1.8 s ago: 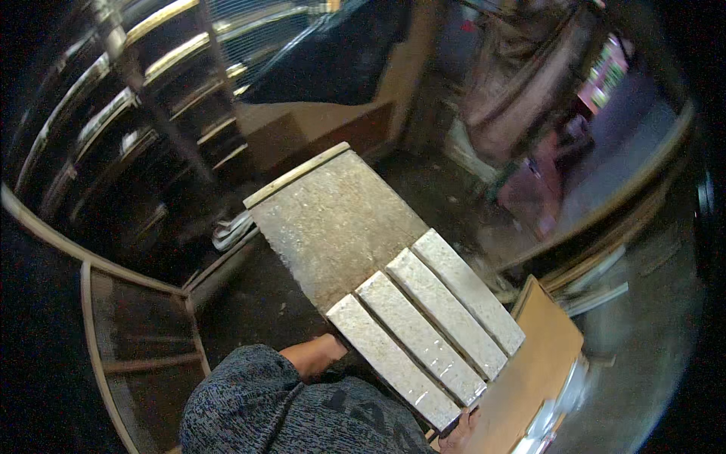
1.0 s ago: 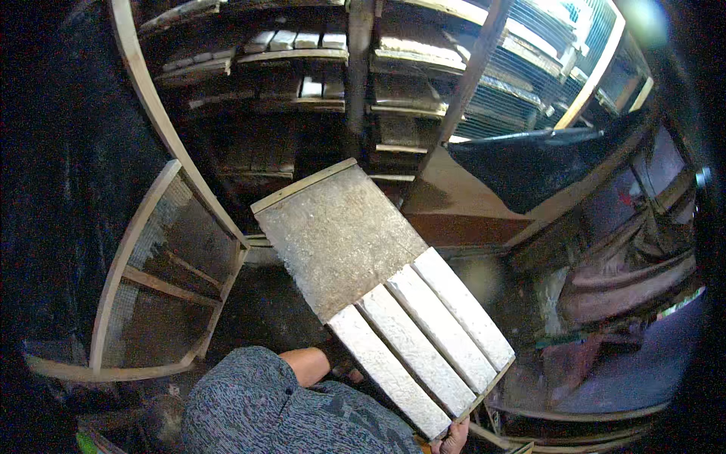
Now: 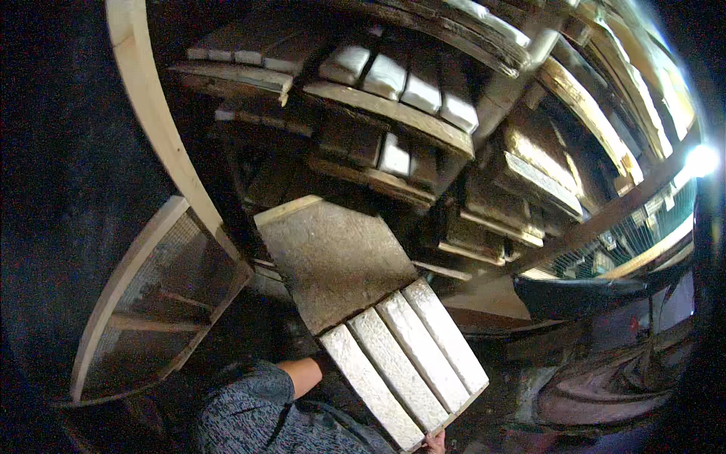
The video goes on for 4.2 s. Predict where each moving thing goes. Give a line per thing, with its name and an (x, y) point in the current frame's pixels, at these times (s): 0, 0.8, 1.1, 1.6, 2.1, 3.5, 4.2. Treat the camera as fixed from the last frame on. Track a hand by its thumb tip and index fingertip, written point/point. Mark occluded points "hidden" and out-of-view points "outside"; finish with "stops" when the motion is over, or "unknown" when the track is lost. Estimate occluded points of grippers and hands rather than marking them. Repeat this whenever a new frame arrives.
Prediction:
wooden tray with four wrapped tempeh blocks: (372, 306) (343, 235) (338, 235) (327, 220) (300, 208) (279, 184) (255, 177)
right hand: (429, 426)/(438, 415) (379, 377)/(393, 367) (365, 375)/(376, 368) (346, 336)/(351, 329) (306, 298)/(301, 298) (349, 241)/(341, 240) (312, 214)/(308, 219)

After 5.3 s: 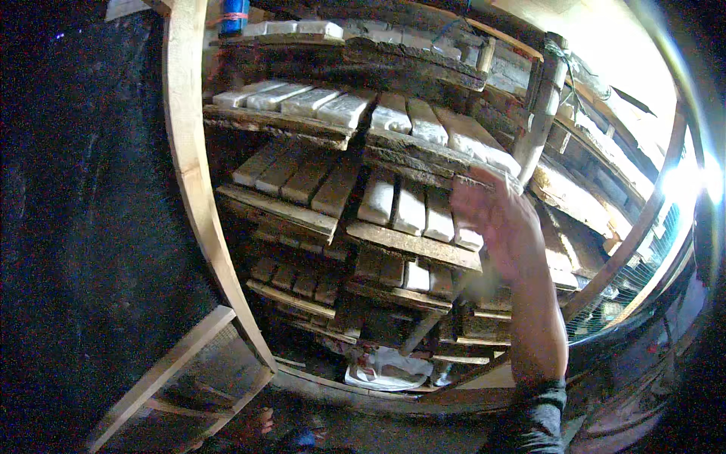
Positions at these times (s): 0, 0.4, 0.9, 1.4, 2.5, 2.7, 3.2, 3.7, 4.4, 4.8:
dark weathered wooden board: (414, 66) (414, 66) (413, 64) (444, 75) (437, 64) (428, 66) (411, 62) (414, 75) (452, 102) (487, 140)
long white wrapped tempeh slab: hidden hidden hidden (402, 42) (407, 33) (406, 37) (399, 37) (396, 42) (414, 50) (447, 71)
long white wrapped tempeh slab: hidden hidden hidden (442, 51) (437, 43) (438, 47) (432, 45) (433, 51) (456, 64) (495, 87)
long white wrapped tempeh slab: hidden hidden hidden (474, 63) (467, 54) (468, 58) (457, 53) (465, 62) (494, 82) (535, 107)
left hand: (269, 413)/(270, 415) (266, 411)/(266, 410) (262, 405)/(263, 405) (279, 361)/(293, 352) (389, 26)/(410, 40) (392, 46)/(401, 49) (383, 56)/(383, 53) (360, 49)/(379, 54) (376, 51)/(417, 57) (396, 45)/(447, 50)
right hand: (493, 179)/(472, 169) (469, 40)/(440, 44) (456, 48)/(449, 49) (496, 65)/(488, 66) (488, 54)/(478, 56) (489, 55)/(475, 53) (472, 52)/(464, 54) (467, 70)/(465, 72) (519, 126)/(510, 120) (588, 221)/(573, 188)

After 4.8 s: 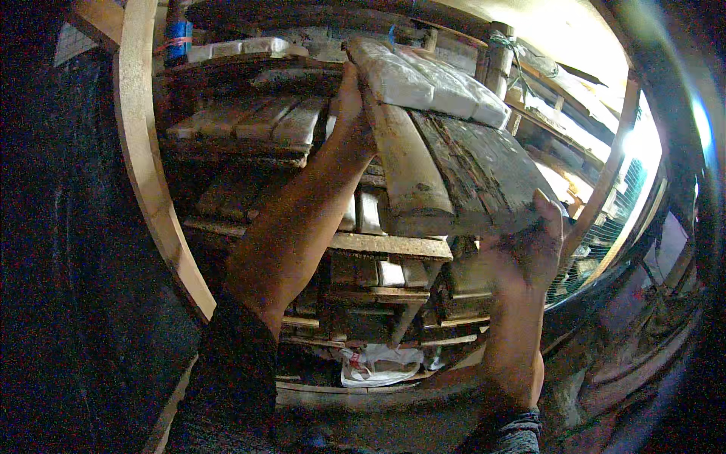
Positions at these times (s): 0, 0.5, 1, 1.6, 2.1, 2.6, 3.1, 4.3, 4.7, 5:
dark weathered wooden board: (437, 136) (483, 189) (530, 306) (515, 378) (468, 435) outside outside outside outside outside
long white wrapped tempeh slab: (392, 77) (431, 103) (472, 192) (485, 371) (442, 442) outside outside outside outside outside
long white wrapped tempeh slab: (440, 86) (481, 115) (536, 202) (541, 354) (489, 431) outside outside outside outside outside
long white wrapped tempeh slab: (480, 100) (526, 132) (585, 212) (584, 345) (524, 418) outside outside outside stops
left hand: (340, 56)/(389, 54) (383, 71)/(434, 82) (489, 178)/(524, 167) (540, 447)/(555, 391) (436, 442)/(484, 437) (429, 433)/(464, 449) (426, 431)/(437, 448) (455, 431)/outside (457, 432)/outside (465, 440)/outside
right hand: (542, 194)/(523, 168) (601, 308)/(587, 273) (603, 426)/(610, 405) outside outside outside unknown

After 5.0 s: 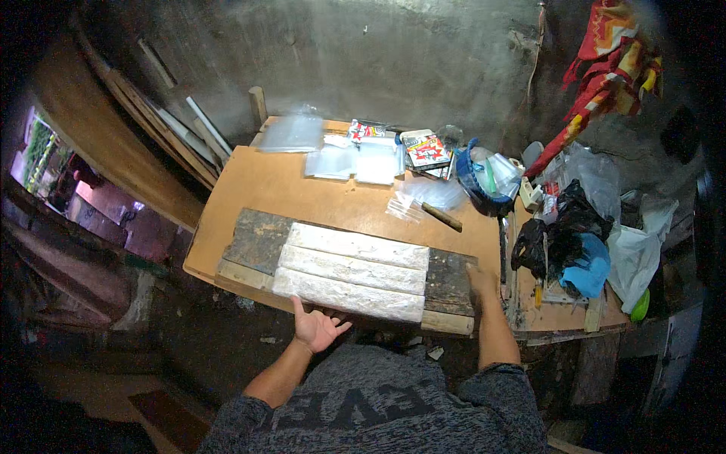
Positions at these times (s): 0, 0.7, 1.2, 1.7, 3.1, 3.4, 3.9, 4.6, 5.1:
wooden-handled knife: (442, 217) (432, 214) (447, 219) (371, 259) (413, 310) (441, 316) (427, 290) (350, 271) (297, 252)
left hand: (287, 295)/(331, 297) (299, 315)/(301, 312) (312, 315)/(308, 305) (314, 322)/(309, 311) (336, 336)/(340, 321) (337, 335)/(340, 322) (309, 345)/(303, 339) (274, 364)/(274, 365) (269, 361)/(269, 362)
right hand: (464, 265)/(471, 272) (443, 229)/(447, 220) (463, 226)/(465, 220) (410, 255)/(412, 252) (435, 314)/(444, 308) (455, 317)/(462, 315) (447, 289)/(455, 285) (368, 267)/(379, 260) (321, 258)/(331, 250)

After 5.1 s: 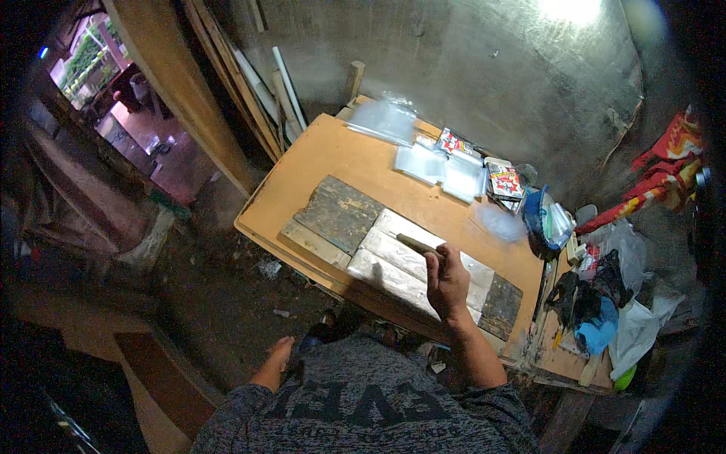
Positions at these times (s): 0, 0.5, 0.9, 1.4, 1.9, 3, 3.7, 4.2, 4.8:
long white wrapped tempeh slab: (399, 284) (399, 284) (399, 284) (399, 284) (399, 284) (399, 284) (399, 284) (399, 284) (410, 295)
wooden-handled knife: (419, 246) (430, 236) (465, 252) (486, 275) (518, 289) (472, 238) (490, 246) (497, 244) (497, 244)
left hand: (294, 337)/(290, 337) (289, 342)/(286, 342) (295, 333)/(291, 333) (301, 333)/(297, 331) (307, 328)/(301, 326) (304, 337)/(299, 335) (351, 318)/(336, 285) (379, 303)/(396, 264) (375, 284)/(398, 266)
right hand: (425, 257)/(434, 252) (437, 240)/(445, 239) (475, 257)/(479, 256) (504, 277)/(507, 278) (523, 296)/(526, 298) (487, 245)/(491, 243) (497, 259)/(503, 255) (439, 331)/(460, 299) (454, 316)/(457, 302)

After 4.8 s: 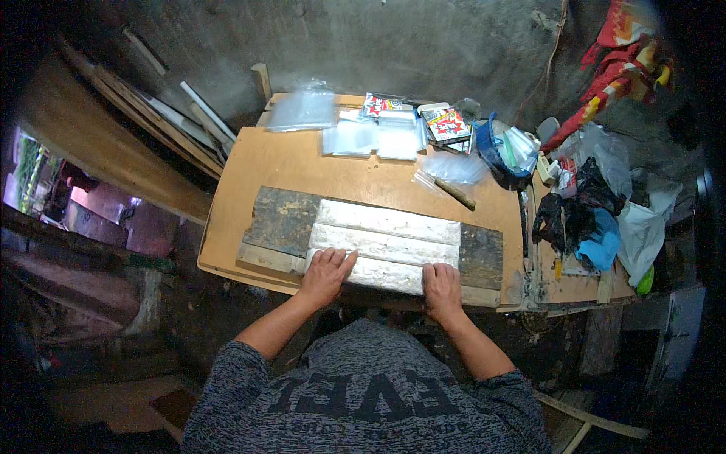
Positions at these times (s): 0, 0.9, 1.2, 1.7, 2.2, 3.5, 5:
left hand: (341, 276)/(355, 252) (354, 281)/(376, 257) (343, 283)/(368, 256) (320, 271)/(324, 250) (324, 261)/(315, 248) (353, 226)/(353, 194) (338, 226)/(335, 208)
right hand: (432, 282)/(429, 268) (412, 298)/(411, 262) (412, 300)/(418, 258) (449, 293)/(455, 273) (452, 281)/(464, 276) (428, 238)/(441, 215) (447, 246)/(460, 235)

